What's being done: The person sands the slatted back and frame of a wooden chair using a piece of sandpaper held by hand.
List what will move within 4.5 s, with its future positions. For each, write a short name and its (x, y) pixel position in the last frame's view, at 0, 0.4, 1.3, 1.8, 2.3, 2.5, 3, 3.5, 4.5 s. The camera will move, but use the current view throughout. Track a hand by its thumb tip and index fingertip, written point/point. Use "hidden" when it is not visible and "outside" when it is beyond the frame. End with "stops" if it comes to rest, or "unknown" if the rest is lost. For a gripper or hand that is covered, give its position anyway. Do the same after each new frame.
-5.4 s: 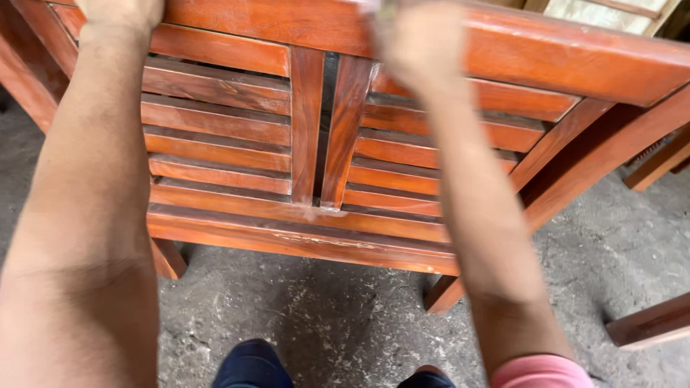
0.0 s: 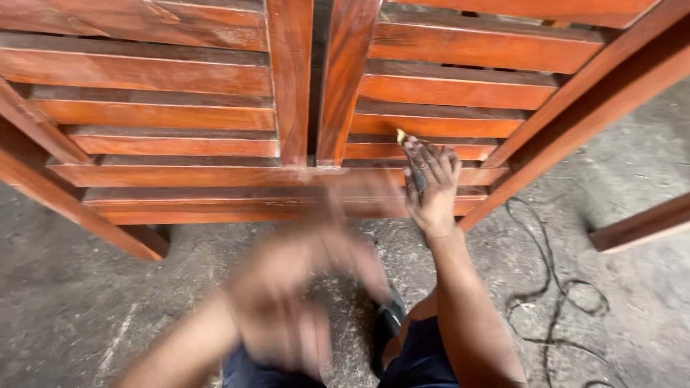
folded yellow and grey sandpaper: (415, 161) (401, 161) (383, 171) (445, 112) (455, 118) (404, 129) (493, 139) (360, 130) (381, 102)
left hand: (328, 115)/(311, 115) (368, 230)/(358, 220) (260, 27)/outside (253, 15)/outside outside outside outside outside outside/(236, 5)
right hand: (409, 167)/(409, 145) (394, 163)/(394, 142) (377, 176)/(374, 157) (430, 113)/(423, 97) (443, 129)/(447, 106) (395, 140)/(392, 115) (481, 141)/(484, 125) (352, 141)/(347, 110) (358, 115)/(362, 85)

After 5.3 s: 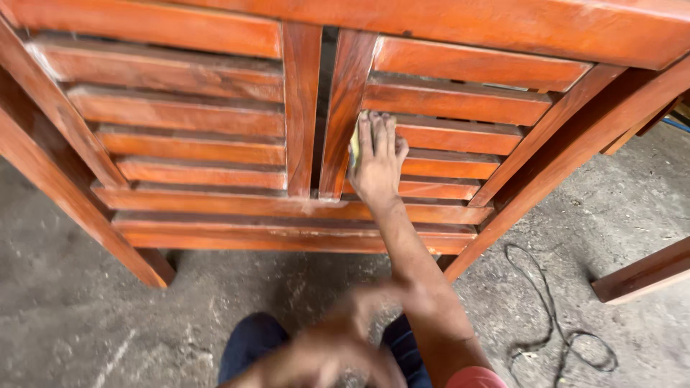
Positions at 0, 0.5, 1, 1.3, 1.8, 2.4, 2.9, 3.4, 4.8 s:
folded yellow and grey sandpaper: (360, 142) (360, 135) (357, 142) (370, 134) (384, 71) (372, 67) (375, 71) (534, 82) (486, 129)
left hand: (351, 298)/(359, 259) (367, 309)/(369, 273) (314, 240)/(319, 216) (310, 78)/(271, 46) (314, 71)/(273, 76) (310, 66)/(272, 75) (306, 66)/(268, 75) (299, 66)/(263, 80) (292, 66)/(266, 68)
right hand: (355, 148)/(366, 115) (358, 141)/(371, 112) (348, 144)/(365, 116) (358, 137)/(369, 114) (362, 91)/(374, 65) (353, 78)/(363, 48) (361, 76)/(374, 45) (502, 82)/(539, 57) (472, 137)/(481, 113)

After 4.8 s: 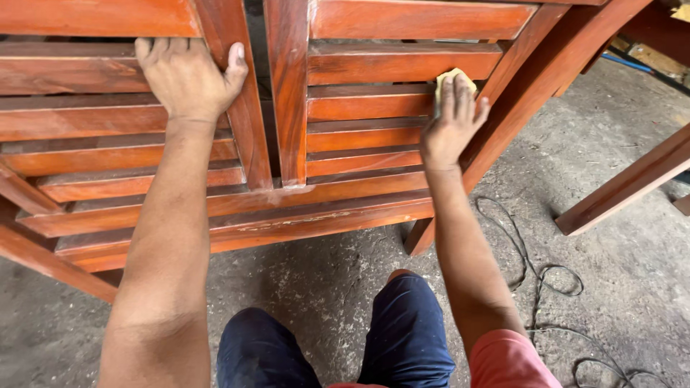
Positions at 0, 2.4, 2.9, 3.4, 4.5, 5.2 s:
folded yellow and grey sandpaper: (453, 91) (437, 125) (301, 232) (267, 252) (241, 216) (206, 234)
right hand: (439, 102)/(445, 74) (431, 143)/(443, 116) (311, 238)/(313, 231) (305, 262)/(303, 246) (310, 189)/(322, 157) (322, 203)/(330, 191)

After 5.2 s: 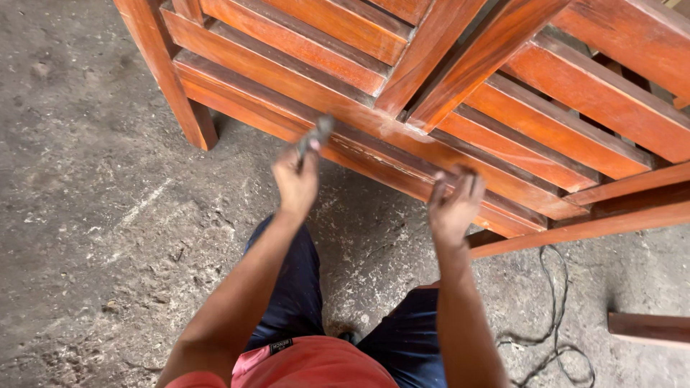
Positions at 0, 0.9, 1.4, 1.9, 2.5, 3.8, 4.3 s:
folded yellow and grey sandpaper: (316, 138) (362, 91) (346, 98) (357, 88) (329, 81) (200, 75) (177, 70)
left hand: (311, 147)/(316, 143) (362, 99)/(357, 91) (344, 99)/(349, 98) (394, 118)/(371, 99) (333, 91)/(302, 51) (171, 96)/(191, 63) (171, 87)/(179, 73)
right hand: (440, 173)/(454, 165) (447, 140)/(494, 111) (449, 138)/(496, 112) (450, 138)/(498, 112) (450, 137)/(502, 111) (321, 149)/(323, 111) (317, 147)/(324, 108)

